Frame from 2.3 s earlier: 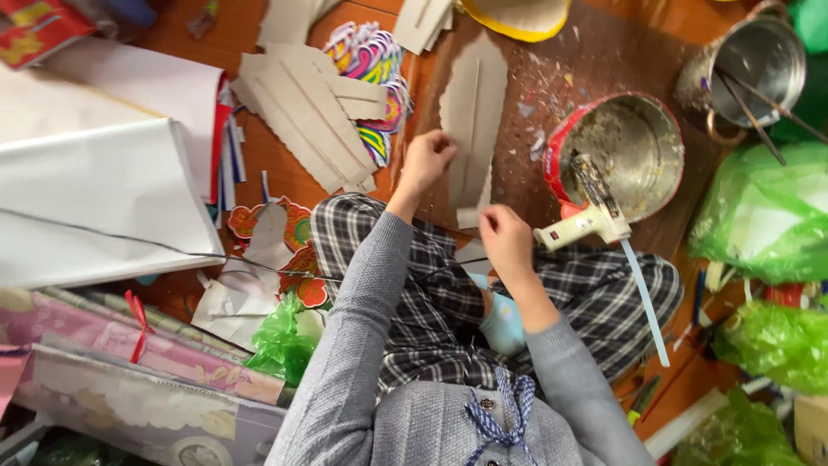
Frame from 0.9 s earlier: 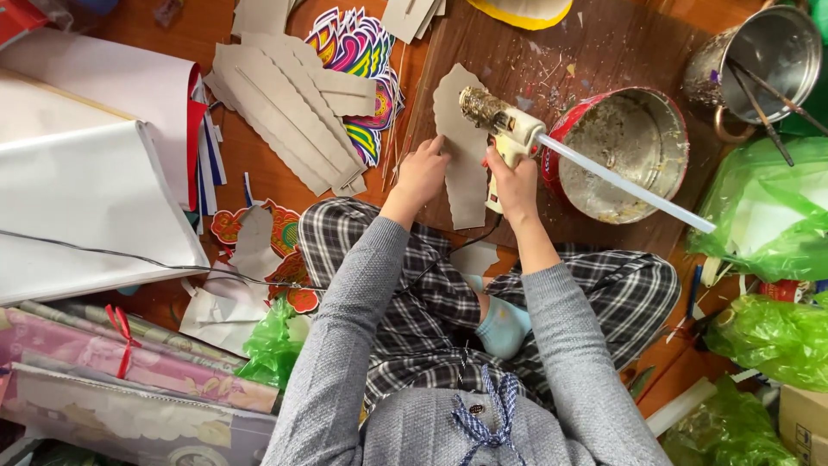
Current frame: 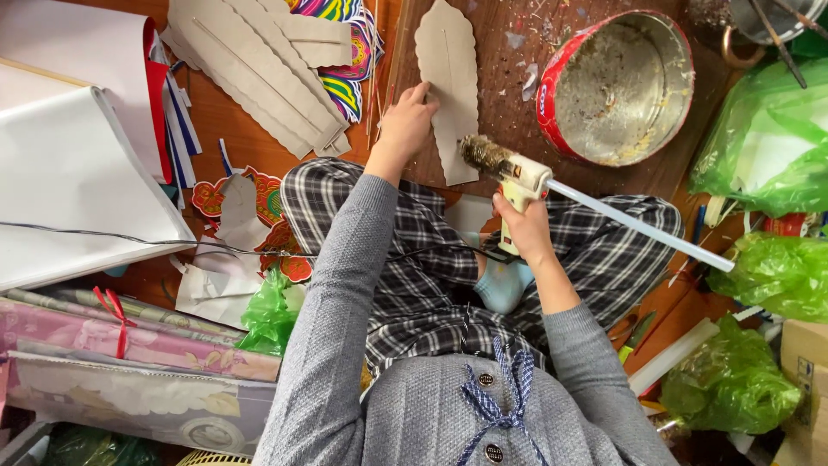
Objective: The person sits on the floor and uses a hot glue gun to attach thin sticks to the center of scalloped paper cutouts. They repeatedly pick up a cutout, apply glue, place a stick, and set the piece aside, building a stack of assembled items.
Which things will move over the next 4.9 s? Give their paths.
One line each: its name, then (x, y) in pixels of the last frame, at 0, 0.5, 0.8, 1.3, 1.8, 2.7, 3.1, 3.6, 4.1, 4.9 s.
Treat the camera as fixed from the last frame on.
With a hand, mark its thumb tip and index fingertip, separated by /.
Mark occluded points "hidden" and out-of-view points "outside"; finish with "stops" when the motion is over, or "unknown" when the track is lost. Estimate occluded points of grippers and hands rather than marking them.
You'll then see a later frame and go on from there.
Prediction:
hot glue gun: (517, 172) (572, 191) (617, 171) stops
thin wooden stick: hidden hidden hidden (384, 119) (452, 105) (454, 95) (454, 91) (452, 97) (453, 95) (452, 89)
left hand: (423, 122)/(436, 106) (395, 91)/(395, 85) (371, 83)/(354, 81) (396, 73)/(389, 75) (452, 125)/(446, 119) (439, 127)/(445, 119) (441, 122)/(456, 102) (439, 123)/(452, 100) (440, 123)/(453, 102) (417, 109)/(421, 108)
right hand: (499, 200)/(497, 197) (550, 201)/(544, 203) (602, 161)/(582, 170) (550, 187)/(542, 198) (463, 153)/(464, 138) (470, 158)/(463, 144) (473, 162)/(463, 146) (480, 189)/(469, 174) (468, 173)/(467, 181) (444, 184)/(482, 139)

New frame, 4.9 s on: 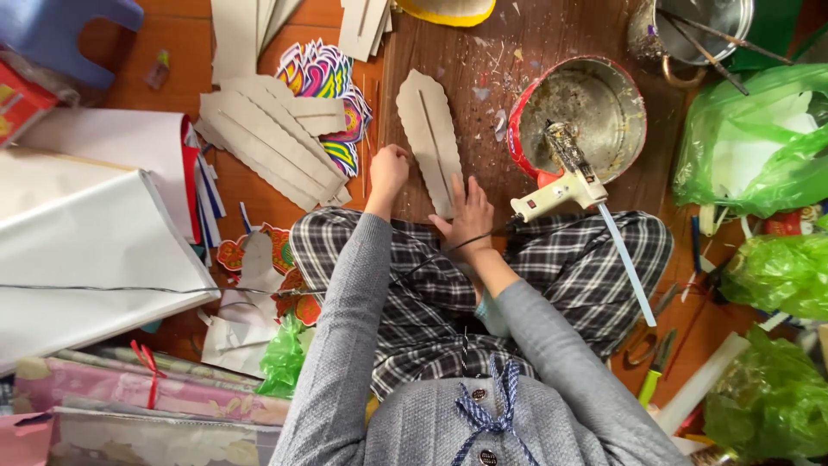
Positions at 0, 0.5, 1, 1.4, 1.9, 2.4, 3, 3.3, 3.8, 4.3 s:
hot glue gun: (578, 183) (578, 183) (578, 183) (572, 182) (490, 140) (449, 112) (458, 133) (475, 169) (503, 199) (577, 176)
scalloped grey paper cutout: (430, 141) (432, 137) (295, 87) (261, 135) stops
thin wooden stick: (432, 140) (437, 137) (298, 86) (257, 132) stops
left hand: (404, 159)/(408, 158) (415, 159)/(415, 162) (301, 123)/(300, 114) (336, 142)/(335, 121) (413, 167)/(418, 154) (411, 170)/(417, 156) (406, 167)/(417, 151) (408, 159)/(415, 139) (409, 166)/(415, 141) (349, 130)/(346, 133)
right hand: (430, 218)/(455, 174) (436, 201)/(464, 162) (487, 240)/(479, 227) (553, 174)/(539, 179) (470, 162)/(465, 154) (437, 133)/(441, 136) (445, 155)/(448, 161) (464, 190)/(466, 188) (477, 223)/(490, 219) (564, 166)/(547, 180)

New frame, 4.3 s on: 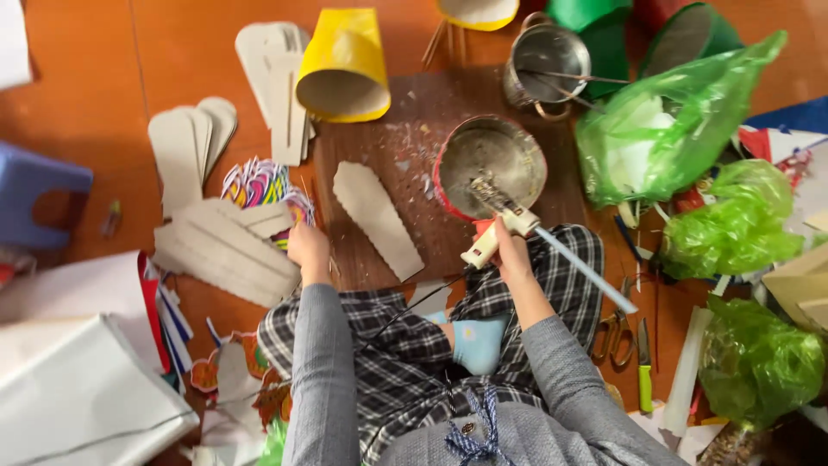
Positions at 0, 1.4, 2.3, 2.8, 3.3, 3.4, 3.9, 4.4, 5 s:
left hand: (311, 229)/(309, 233) (368, 247)/(371, 228) (367, 246)/(377, 226) (372, 241)/(373, 225) (372, 241)/(373, 224) (373, 241)/(374, 225) (373, 241)/(374, 224) (356, 230)/(356, 219) (392, 235)/(390, 239)
right hand: (497, 212)/(490, 227) (399, 256)/(391, 242) (397, 257)/(390, 250) (413, 281)/(402, 271) (413, 284)/(411, 279) (430, 292)/(408, 279) (404, 274)/(415, 283) (392, 278)/(396, 230) (395, 273)/(408, 226)

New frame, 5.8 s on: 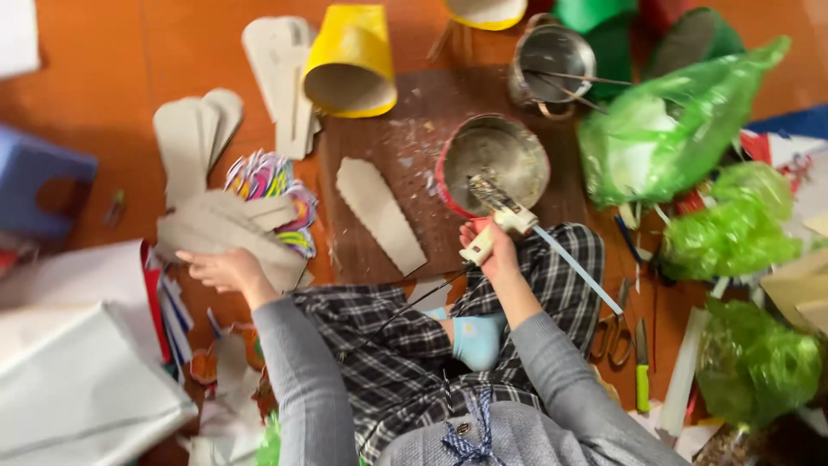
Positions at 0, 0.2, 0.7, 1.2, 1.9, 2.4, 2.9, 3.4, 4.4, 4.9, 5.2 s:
hot glue gun: (508, 216) (505, 214) (440, 198) (393, 183) (391, 182) (426, 220) (455, 252) (514, 214) (500, 211) stops
thin wooden stick: hidden hidden hidden hidden hidden hidden hidden hidden (380, 225) (378, 201) (378, 202)
left hand: (227, 256)/(181, 253) (296, 225)/(284, 207) (361, 232)/(362, 211) (358, 233)/(369, 223) (358, 234)/(371, 222) (364, 231)/(371, 219) (357, 233)/(369, 217) (325, 222)/(316, 223) (375, 219)/(370, 213) (379, 236)/(376, 223) (378, 236)/(375, 221)
right hand: (494, 216)/(475, 222) (484, 212)/(477, 221) (420, 216)/(418, 212) (378, 202)/(383, 200) (377, 203)/(381, 201) (416, 244)/(417, 241) (445, 277)/(446, 273) (492, 212)/(492, 218) (389, 235)/(381, 222) (400, 233)/(392, 220) (399, 234)/(391, 223)

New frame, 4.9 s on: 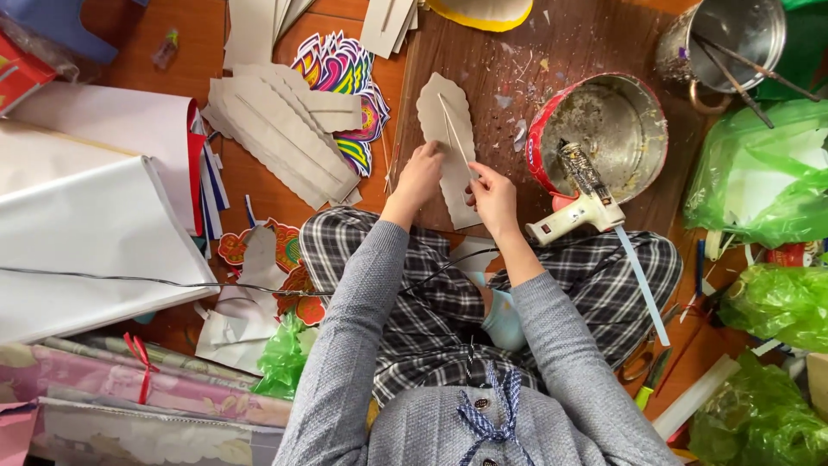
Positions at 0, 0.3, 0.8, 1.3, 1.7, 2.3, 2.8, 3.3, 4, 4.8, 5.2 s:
hot glue gun: (596, 205) (596, 205) (596, 205) (596, 205) (596, 205) (596, 205) (596, 205) (596, 205) (596, 205) (604, 196) (588, 182)
scalloped grey paper cutout: (450, 148) (450, 148) (450, 148) (450, 148) (450, 148) (450, 148) (450, 148) (451, 134) (288, 72) (274, 118) (280, 116)
thin wooden stick: (455, 137) (455, 138) (449, 138) (453, 144) (453, 146) (454, 147) (456, 141) (454, 135) (288, 70) (274, 115) (274, 105)
left hand: (439, 175)/(441, 159) (439, 175)/(442, 158) (436, 163)/(451, 148) (439, 169)/(452, 145) (440, 168)/(451, 146) (439, 170)/(451, 146) (416, 137)/(407, 114) (431, 142)/(421, 133) (298, 109)/(290, 96) (283, 134)/(278, 134) (282, 133)/(280, 136)
right hand: (472, 182)/(468, 165) (469, 183)/(465, 168) (460, 187)/(455, 173) (475, 226)/(466, 207) (479, 231)/(467, 217) (467, 214)/(469, 223) (457, 208)/(477, 160) (454, 197)/(484, 146) (524, 238)/(524, 240) (590, 182)/(571, 183) (563, 194)/(562, 167)

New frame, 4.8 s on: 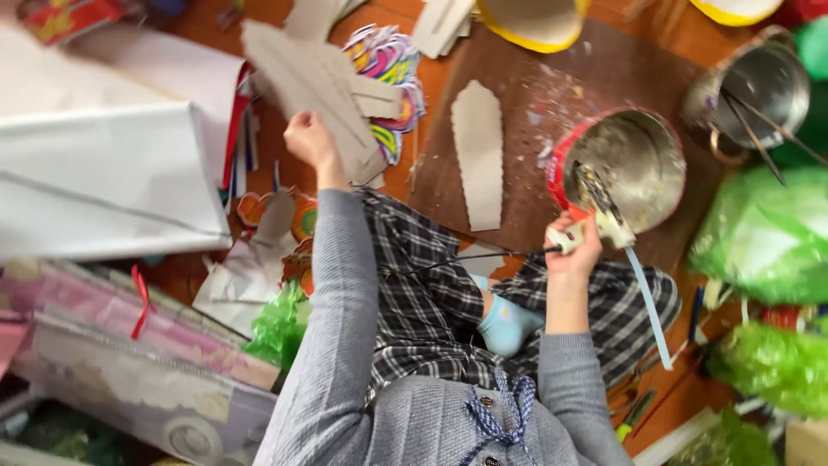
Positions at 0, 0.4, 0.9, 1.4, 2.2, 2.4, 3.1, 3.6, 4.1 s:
hot glue gun: (608, 223) (600, 203) (539, 143) (511, 119) (523, 174) (527, 203) (616, 230) (608, 217) (608, 217)
thin wooden stick: hidden hidden hidden hidden hidden hidden hidden (484, 183) (482, 139)
left hand: (317, 114)/(311, 113) (317, 112)/(314, 115) (414, 139)/(416, 137) (449, 173)/(457, 167) (450, 163)/(461, 163) (450, 160)/(462, 154) (417, 148)/(406, 144) (486, 163)/(481, 158) (460, 168)/(469, 155)
right hand: (596, 209)/(578, 208) (573, 213)/(575, 189) (516, 165)/(513, 159) (492, 138)/(494, 146) (500, 192)/(498, 207) (510, 227)/(507, 228) (605, 221)/(579, 219) (499, 194)/(500, 179) (490, 188)/(489, 169)

